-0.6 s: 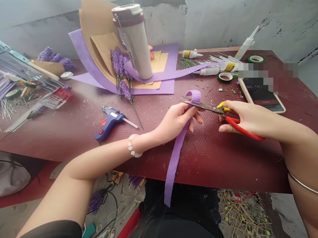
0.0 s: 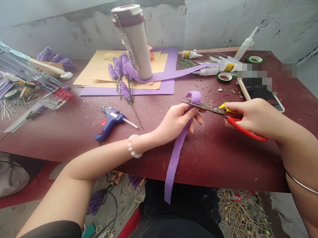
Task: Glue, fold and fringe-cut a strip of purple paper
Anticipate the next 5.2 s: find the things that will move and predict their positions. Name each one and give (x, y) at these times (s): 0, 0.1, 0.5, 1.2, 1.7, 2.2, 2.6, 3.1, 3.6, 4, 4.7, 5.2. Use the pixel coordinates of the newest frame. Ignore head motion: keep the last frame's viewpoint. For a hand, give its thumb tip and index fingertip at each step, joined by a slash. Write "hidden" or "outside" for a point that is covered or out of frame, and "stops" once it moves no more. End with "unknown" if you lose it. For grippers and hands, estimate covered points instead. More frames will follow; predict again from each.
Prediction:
left hand: (201, 106)/(199, 117) (201, 106)/(200, 117) (212, 108)/(205, 119) (203, 106)/(202, 117) (200, 104)/(200, 114) (201, 104)/(201, 114) (201, 105)/(201, 115) (208, 107)/(206, 116) (198, 102)/(196, 113) (201, 105)/(201, 114) (203, 103)/(201, 114) (205, 104)/(205, 115)
right hand: (216, 120)/(222, 121) (217, 119)/(224, 121) (220, 128)/(237, 127) (214, 126)/(233, 125) (210, 127)/(219, 118) (210, 119)/(227, 118) (222, 120)/(233, 121) (214, 126)/(234, 126) (209, 124)/(218, 118) (208, 126)/(219, 117) (213, 121)/(226, 120) (221, 119)/(232, 120)

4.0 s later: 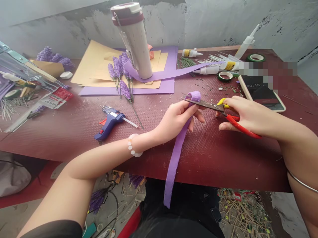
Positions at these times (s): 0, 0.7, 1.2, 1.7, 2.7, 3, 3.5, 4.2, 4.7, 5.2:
scissors with red and yellow handles: (223, 110) (225, 111) (228, 111) (232, 114) (225, 109) (224, 109) (223, 110) (226, 111) (227, 113) (231, 117)
left hand: (202, 104)/(201, 113) (203, 102)/(201, 113) (205, 103)/(206, 114) (210, 108)/(211, 116) (202, 101)/(203, 110) (201, 101)/(203, 111) (207, 103)/(199, 116) (203, 104)/(202, 115) (204, 103)/(205, 116) (212, 107)/(209, 118)
right hand: (208, 125)/(219, 116) (213, 120)/(227, 119) (221, 118)/(232, 120) (222, 126)/(242, 126) (209, 122)/(223, 116) (210, 121)/(222, 115) (208, 127)/(216, 114) (220, 118)/(229, 120) (222, 118)/(237, 121) (226, 131)/(244, 126)

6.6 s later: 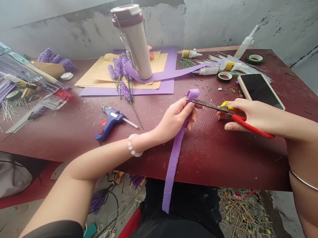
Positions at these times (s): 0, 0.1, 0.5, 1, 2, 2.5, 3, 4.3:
scissors with red and yellow handles: (227, 111) (226, 110) (224, 110) (225, 111) (231, 116) (227, 113) (224, 110) (226, 112)
left hand: (197, 101)/(197, 111) (199, 103)/(198, 112) (202, 105)/(199, 116) (202, 104)/(200, 114) (210, 107)/(210, 117) (202, 104)/(202, 116) (199, 103)/(199, 112) (204, 102)/(203, 114)
right hand: (211, 127)/(220, 120) (211, 126)/(220, 118) (208, 124)/(222, 117) (222, 118)/(230, 119) (220, 128)/(242, 125) unknown

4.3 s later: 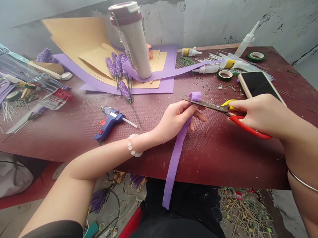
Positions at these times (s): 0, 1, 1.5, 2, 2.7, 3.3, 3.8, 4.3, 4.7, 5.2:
left hand: (204, 101)/(203, 113) (206, 104)/(205, 114) (197, 99)/(195, 109) (207, 99)/(198, 116) (206, 102)/(204, 114) (210, 104)/(208, 116) (199, 101)/(197, 111) (203, 103)/(199, 114) (203, 103)/(204, 115) (206, 103)/(204, 114)

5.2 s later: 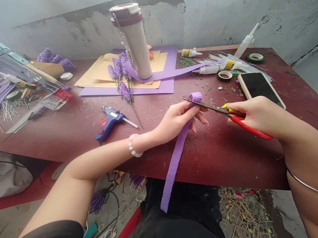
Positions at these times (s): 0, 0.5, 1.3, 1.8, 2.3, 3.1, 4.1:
scissors with red and yellow handles: (227, 112) (223, 107) (222, 109) (224, 111) (226, 113) (230, 117) (226, 112)
left hand: (206, 104)/(205, 114) (197, 100)/(196, 110) (204, 103)/(199, 116) (203, 103)/(202, 116) (203, 105)/(203, 116) (209, 107)/(210, 119) (204, 104)/(204, 115)
right hand: (218, 116)/(238, 122) (209, 117)/(217, 112) (210, 117)/(218, 115) (220, 116)/(225, 120) (225, 117)/(232, 119) (219, 129)/(237, 126) (211, 132)/(219, 118)

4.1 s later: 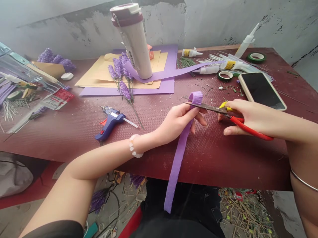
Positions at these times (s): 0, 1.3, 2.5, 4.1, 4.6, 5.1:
scissors with red and yellow handles: (227, 112) (229, 112) (223, 109) (231, 118) stops
left hand: (205, 105)/(205, 116) (204, 106)/(206, 117) (211, 103)/(198, 115) (211, 106)/(207, 119) (211, 106)/(205, 120) (214, 107)/(205, 122)
right hand: (212, 132)/(219, 119) (226, 116)/(237, 120) (209, 119)/(222, 114) (218, 128)/(236, 130) (218, 128)/(238, 128) (223, 127)/(242, 127)

